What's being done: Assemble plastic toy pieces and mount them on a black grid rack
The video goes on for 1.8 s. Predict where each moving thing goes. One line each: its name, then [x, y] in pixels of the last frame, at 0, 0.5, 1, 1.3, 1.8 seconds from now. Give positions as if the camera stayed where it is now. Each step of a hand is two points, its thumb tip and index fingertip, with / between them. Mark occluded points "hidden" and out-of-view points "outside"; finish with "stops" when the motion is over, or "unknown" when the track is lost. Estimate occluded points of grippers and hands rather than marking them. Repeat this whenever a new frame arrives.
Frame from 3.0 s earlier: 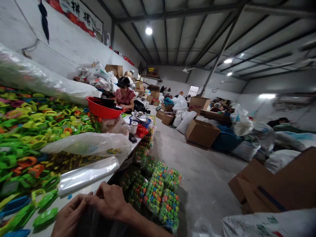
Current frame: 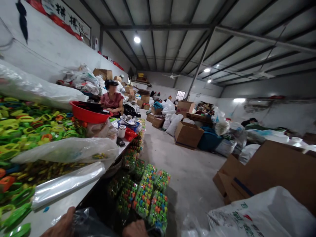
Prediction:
clear plastic bag: [94, 224] [71, 224] outside outside outside
right hand: outside [100, 191]/[109, 197] outside outside outside

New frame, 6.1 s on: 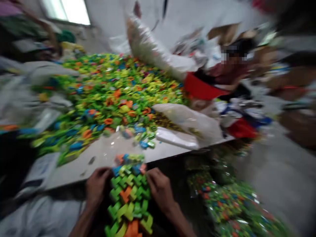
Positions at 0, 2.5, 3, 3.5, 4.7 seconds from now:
clear plastic bag: [121, 150] hidden hidden [124, 152] [149, 185]
stacked bundle of colorful toy watches: [129, 199] hidden hidden [131, 201] [151, 190]

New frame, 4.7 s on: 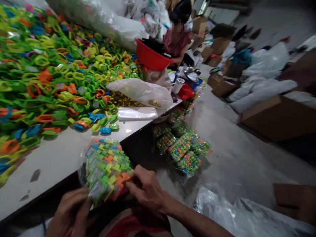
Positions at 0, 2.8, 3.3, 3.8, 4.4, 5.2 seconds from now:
clear plastic bag: [105, 169] [179, 132] [178, 137] hidden hidden hidden
stacked bundle of colorful toy watches: [108, 171] [178, 132] [177, 138] hidden hidden hidden
blue toy watch: hidden hidden hidden hidden [100, 133] [87, 139]
right hand: [130, 183]/[131, 186] [174, 137]/[175, 135] unknown

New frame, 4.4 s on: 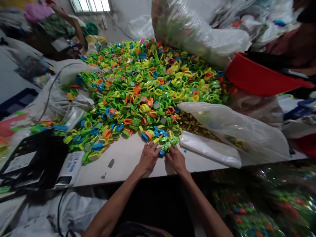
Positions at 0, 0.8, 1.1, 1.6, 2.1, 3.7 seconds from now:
blue toy watch: [161, 152] [151, 154] [147, 155] [140, 157] [138, 155] [150, 166]
right hand: [167, 153]/[166, 151] [162, 140]/[160, 138] [151, 140]/[150, 141] [153, 134]/[152, 135] [162, 138]/[159, 133] [161, 158]/[159, 157]

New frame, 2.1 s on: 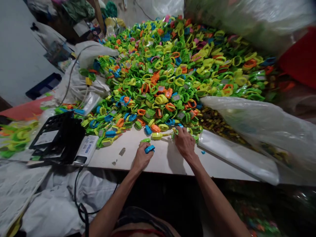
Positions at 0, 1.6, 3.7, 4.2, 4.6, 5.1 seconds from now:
blue toy watch: [150, 149] [163, 162] [148, 146] stops
green toy watch: hidden hidden [141, 134] [159, 146] [163, 151] [169, 160]
small yellow plastic peg: hidden [171, 158] [145, 139] stops
small yellow plastic peg: hidden hidden hidden [164, 140] [171, 143] [176, 156]
left hand: [151, 151]/[152, 150] [167, 159]/[169, 162] [142, 135]/[139, 136] [161, 151]/[162, 149] [163, 151]/[165, 152] [168, 162]/[167, 163]
right hand: [178, 134]/[175, 128] [177, 157]/[174, 155] [205, 123]/[208, 124] [163, 144]/[161, 142] [169, 145]/[165, 144] [175, 158]/[171, 157]

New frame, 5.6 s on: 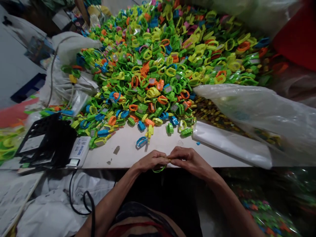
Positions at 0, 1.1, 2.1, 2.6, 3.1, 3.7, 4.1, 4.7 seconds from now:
green toy watch: [159, 167] hidden [129, 128] stops
blue toy watch: hidden [135, 116] [160, 150] [162, 151] [166, 156] [164, 162] [162, 159] [128, 144]
green toy watch: hidden hidden [171, 129] [171, 129] [171, 129] [171, 129] [171, 129] [170, 136]
small yellow plastic peg: [168, 160] hidden [137, 129] [137, 129] [137, 129] [137, 129] [137, 129] hidden
small yellow plastic peg: hidden hidden [171, 144] [170, 148] [170, 150] [171, 157] [167, 156] [138, 141]
left hand: [170, 161]/[163, 164] [136, 116]/[134, 117] [165, 152]/[163, 150] [163, 149]/[164, 149] [167, 156]/[169, 157] [166, 163]/[167, 163] [167, 159]/[165, 163] [170, 130]/[173, 130]
right hand: [169, 161]/[165, 160] [207, 118]/[205, 118] [169, 144]/[172, 144] [171, 147]/[169, 146] [173, 149]/[170, 149] [172, 154]/[171, 157] [167, 156]/[166, 157] [200, 116]/[196, 116]

